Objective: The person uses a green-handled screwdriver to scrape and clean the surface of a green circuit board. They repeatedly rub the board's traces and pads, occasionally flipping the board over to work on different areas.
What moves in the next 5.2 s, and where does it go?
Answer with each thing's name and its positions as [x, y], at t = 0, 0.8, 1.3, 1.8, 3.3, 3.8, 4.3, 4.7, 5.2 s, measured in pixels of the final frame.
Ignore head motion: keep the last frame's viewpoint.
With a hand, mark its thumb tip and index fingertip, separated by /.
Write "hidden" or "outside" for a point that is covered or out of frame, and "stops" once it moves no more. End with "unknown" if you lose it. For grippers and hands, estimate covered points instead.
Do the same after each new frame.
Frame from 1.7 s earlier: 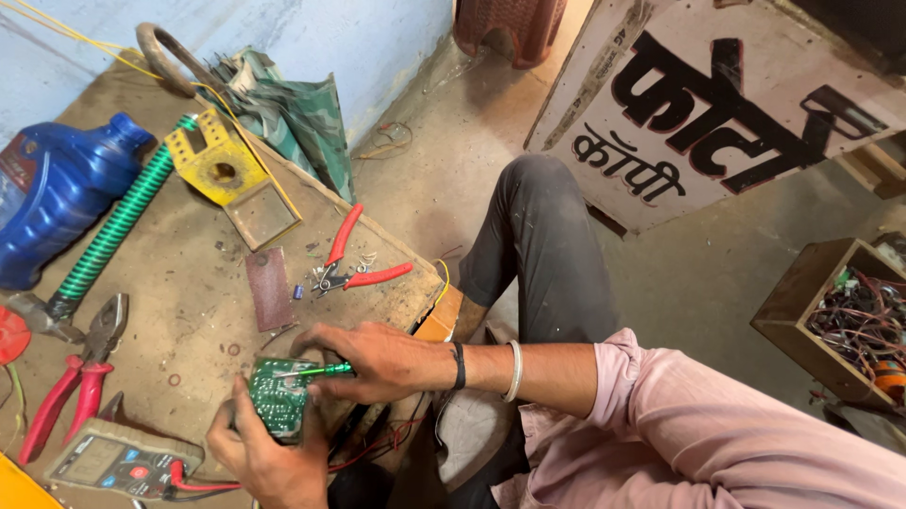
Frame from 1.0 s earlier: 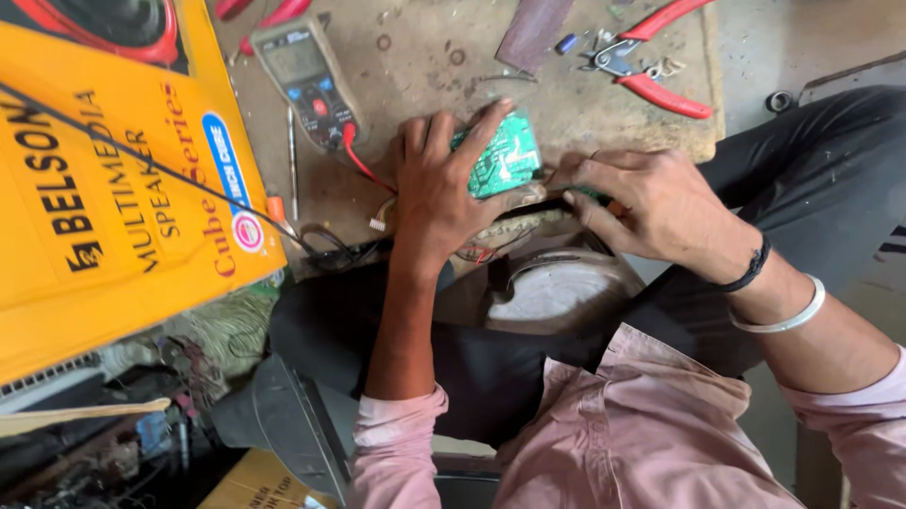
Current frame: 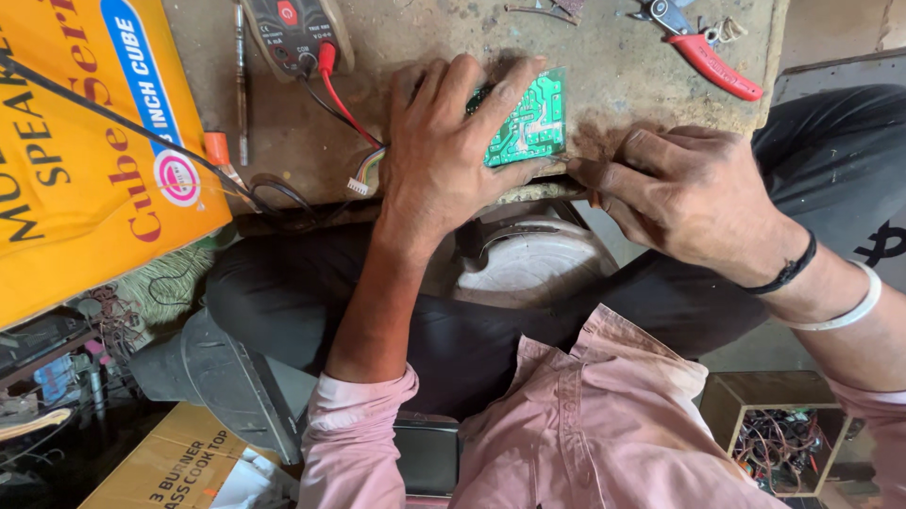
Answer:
green circuit board: [522, 120] [514, 117] [510, 116] [503, 116] [278, 433] [464, 163] [512, 102] stops
green-handled screwdriver: hidden [590, 172] [597, 165] [590, 165] hidden [542, 195] [612, 148] [609, 151] [615, 141]
left hand: [541, 167]/[538, 58] [526, 170]/[532, 52] [530, 165]/[521, 54] [523, 162]/[514, 52] [311, 434]/[248, 409] [475, 199]/[454, 115] [525, 153]/[519, 35] [528, 151]/[527, 30] [532, 149]/[529, 34]
right hand: [602, 196]/[577, 170] [621, 197]/[567, 171] [626, 194]/[568, 167] [614, 196]/[562, 167] [348, 434]/[318, 439] [571, 216]/[518, 200] [622, 172]/[573, 155] [628, 175]/[579, 155] [633, 179]/[588, 153]

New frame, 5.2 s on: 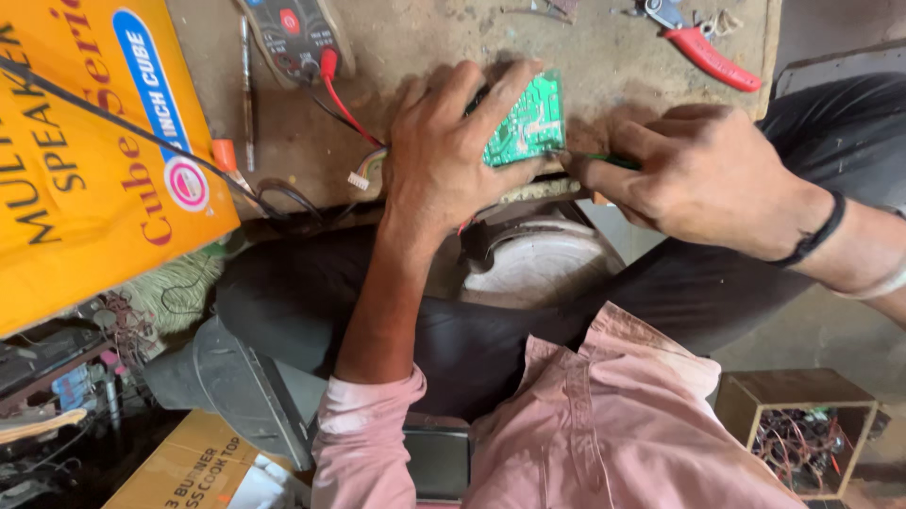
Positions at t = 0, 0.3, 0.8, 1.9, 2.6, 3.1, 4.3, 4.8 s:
green circuit board: [521, 120] [518, 118] [521, 118] [521, 120] [517, 121] [519, 117] [523, 100] [531, 103]
green-handled screwdriver: [609, 160] [604, 161] [602, 163] [616, 161] [616, 161] [616, 162] [691, 201] [621, 172]
left hand: [534, 165]/[533, 63] [529, 158]/[530, 60] [533, 160]/[532, 59] [536, 164]/[530, 61] [531, 166]/[525, 64] [532, 161]/[529, 57] [536, 140]/[517, 35] [552, 131]/[507, 45]
right hand: [625, 195]/[584, 170] [627, 187]/[579, 166] [621, 191]/[578, 169] [616, 193]/[589, 168] [608, 194]/[581, 162] [604, 187]/[577, 158] [676, 194]/[687, 180] [606, 161]/[597, 123]

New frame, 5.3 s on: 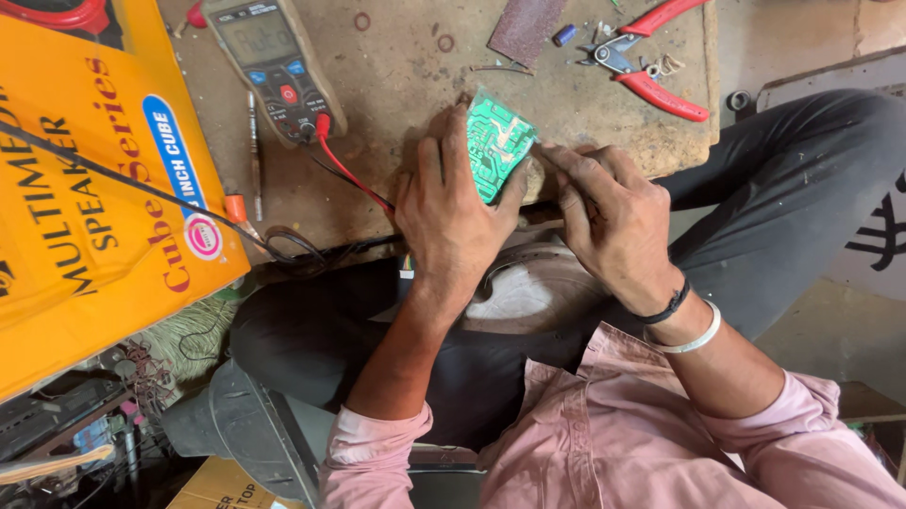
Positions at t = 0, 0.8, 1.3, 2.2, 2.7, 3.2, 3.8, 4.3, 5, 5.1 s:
green circuit board: [494, 144] [496, 143] [498, 173] [495, 167] [494, 165] [498, 160] [497, 166] [502, 168] [503, 174] [501, 161]
green-handled screwdriver: [578, 191] [576, 196] [578, 186] [569, 209] [565, 222] [568, 220] [564, 213] [563, 224] [567, 233] [564, 207]
left hand: [521, 167]/[461, 102] [527, 164]/[452, 84] [539, 236]/[450, 96] [538, 189]/[469, 127] [529, 192]/[469, 127] [527, 188]/[475, 126] [531, 192]/[480, 132] [528, 199]/[499, 126] stops
right hand: [563, 184]/[548, 149] [560, 180]/[550, 149] [559, 171]/[551, 145] [547, 193]/[540, 176] [545, 209]/[534, 183] [551, 214]/[538, 183] [552, 210]/[538, 175] [551, 217]/[535, 186] [548, 205]/[539, 180] [546, 212]/[544, 194]

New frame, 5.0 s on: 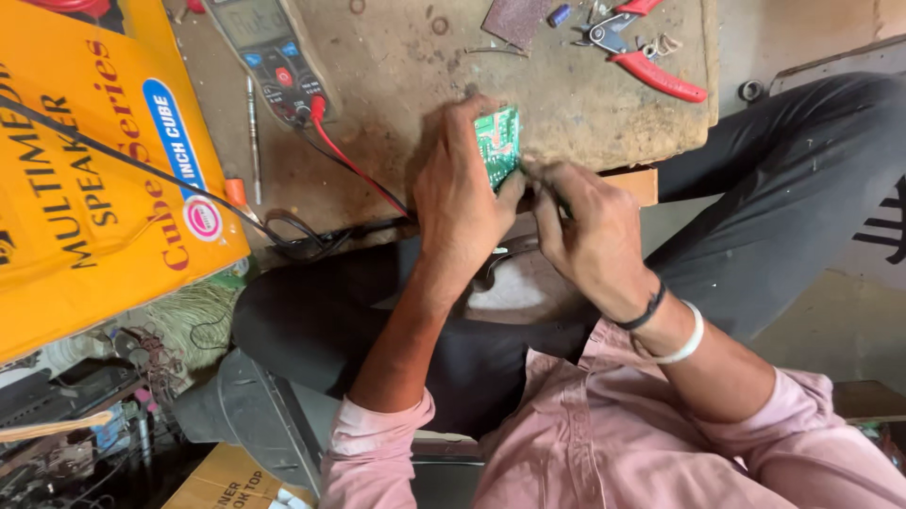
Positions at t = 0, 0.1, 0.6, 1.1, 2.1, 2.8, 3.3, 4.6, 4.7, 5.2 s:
green-handled screwdriver: [561, 206] [558, 180] [557, 187] [558, 188] [559, 194] [558, 175] [559, 171] [563, 203] [564, 201] [569, 197]
left hand: [520, 169]/[487, 96] [520, 167]/[485, 100] [522, 169]/[485, 101] [525, 170]/[487, 96] [521, 163]/[484, 88] [529, 160]/[487, 93] [529, 158]/[486, 90] [526, 171]/[483, 90] [529, 176]/[486, 88] [514, 147]/[485, 83]

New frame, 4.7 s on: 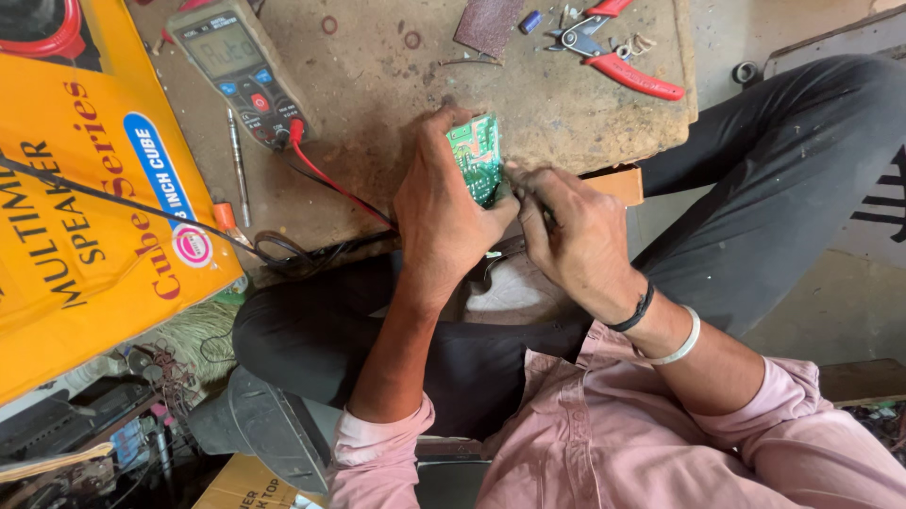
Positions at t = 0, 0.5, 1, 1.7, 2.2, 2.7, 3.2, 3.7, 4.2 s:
green-handled screwdriver: [545, 215] [549, 211] [544, 212] [545, 209] [543, 220] [544, 211] [543, 215] [544, 208] [541, 194]
left hand: [511, 191]/[461, 111] [494, 165]/[460, 106] [489, 163]/[443, 99] [488, 162]/[445, 105] stops

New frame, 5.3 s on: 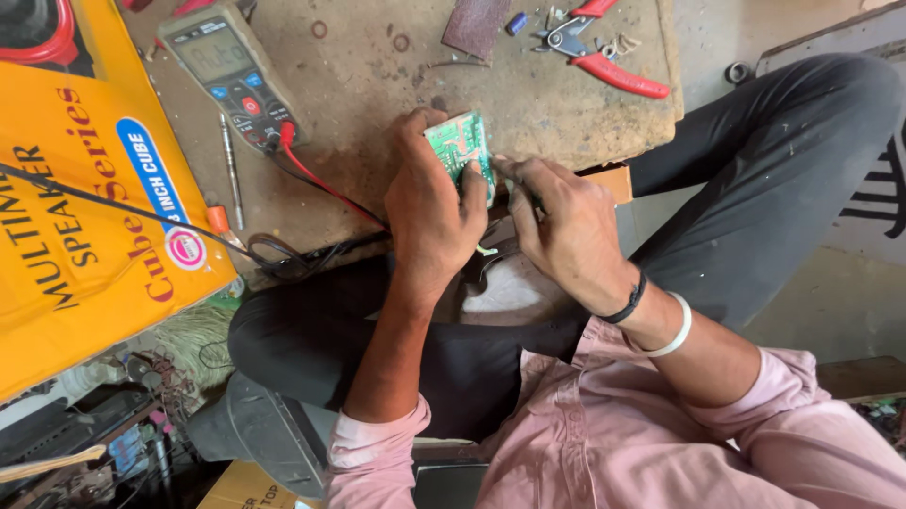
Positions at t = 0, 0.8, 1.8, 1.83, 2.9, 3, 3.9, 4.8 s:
green-handled screwdriver: [534, 202] [531, 204] [531, 196] [530, 189] [522, 186] [530, 196] [524, 185] [536, 193]

